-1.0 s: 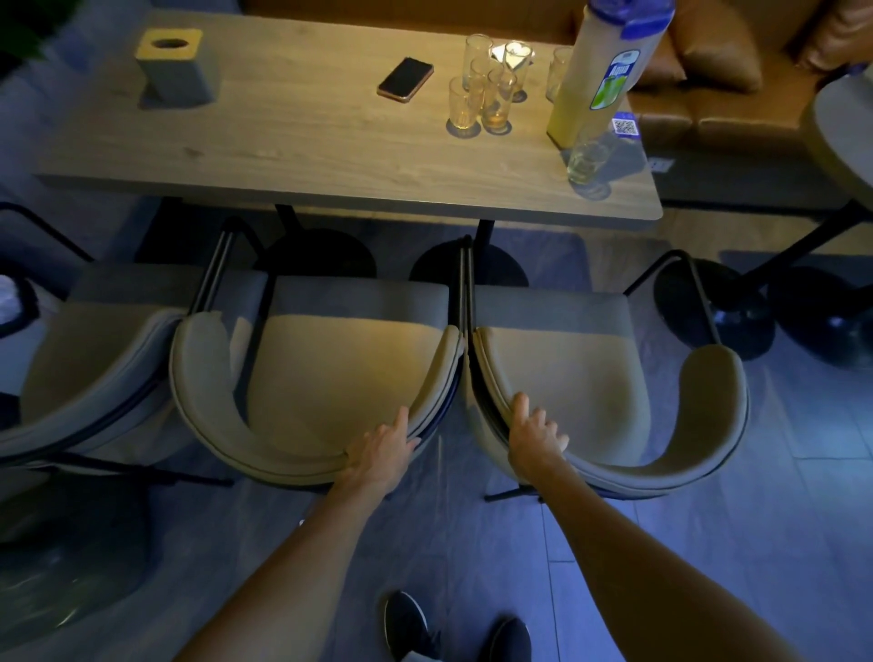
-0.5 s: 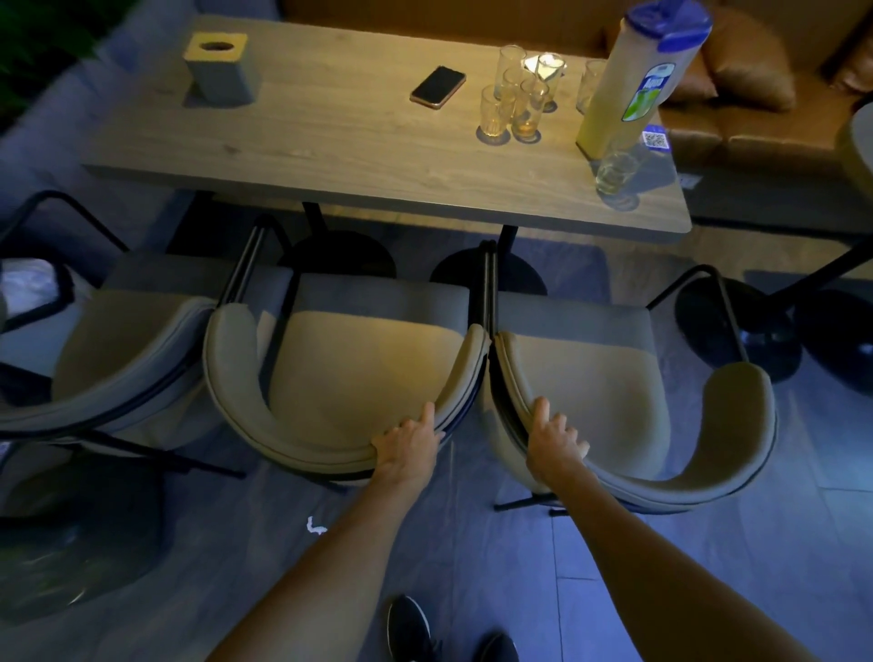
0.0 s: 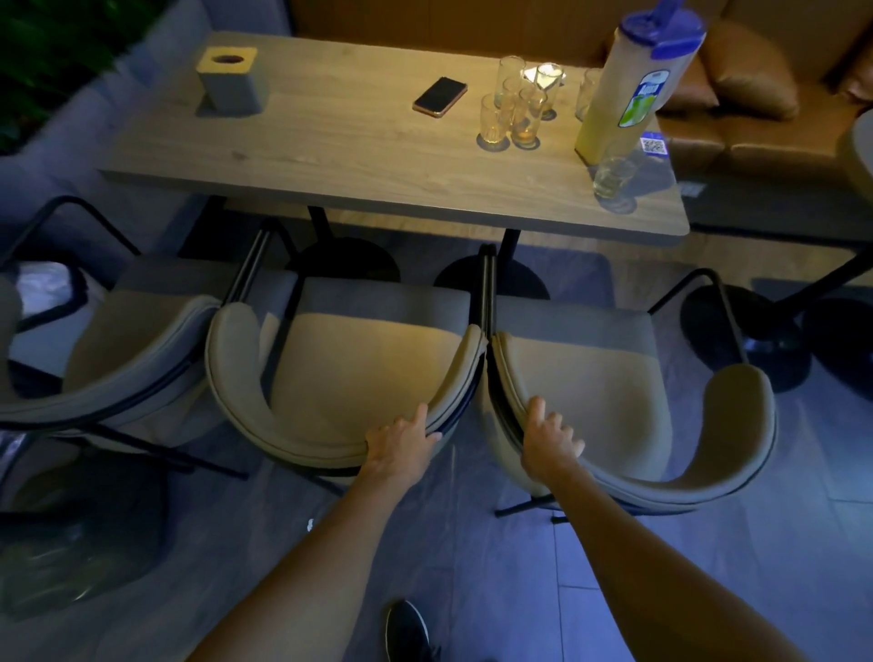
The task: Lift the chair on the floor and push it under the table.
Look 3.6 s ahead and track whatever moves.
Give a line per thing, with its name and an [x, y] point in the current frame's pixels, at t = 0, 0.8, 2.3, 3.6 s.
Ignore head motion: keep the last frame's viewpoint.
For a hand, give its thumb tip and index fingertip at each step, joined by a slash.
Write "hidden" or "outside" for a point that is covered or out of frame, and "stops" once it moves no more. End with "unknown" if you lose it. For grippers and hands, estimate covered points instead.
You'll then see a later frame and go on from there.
beige padded chair with black frame: [357, 382] [325, 419] [309, 364] [297, 360]
left hand: [437, 425]/[421, 406] [306, 458]/[287, 415] [130, 393]/[131, 363] [122, 397]/[130, 365]
right hand: [533, 447]/[536, 404] [369, 441]/[372, 370] [229, 404]/[252, 368] [216, 409]/[243, 362]

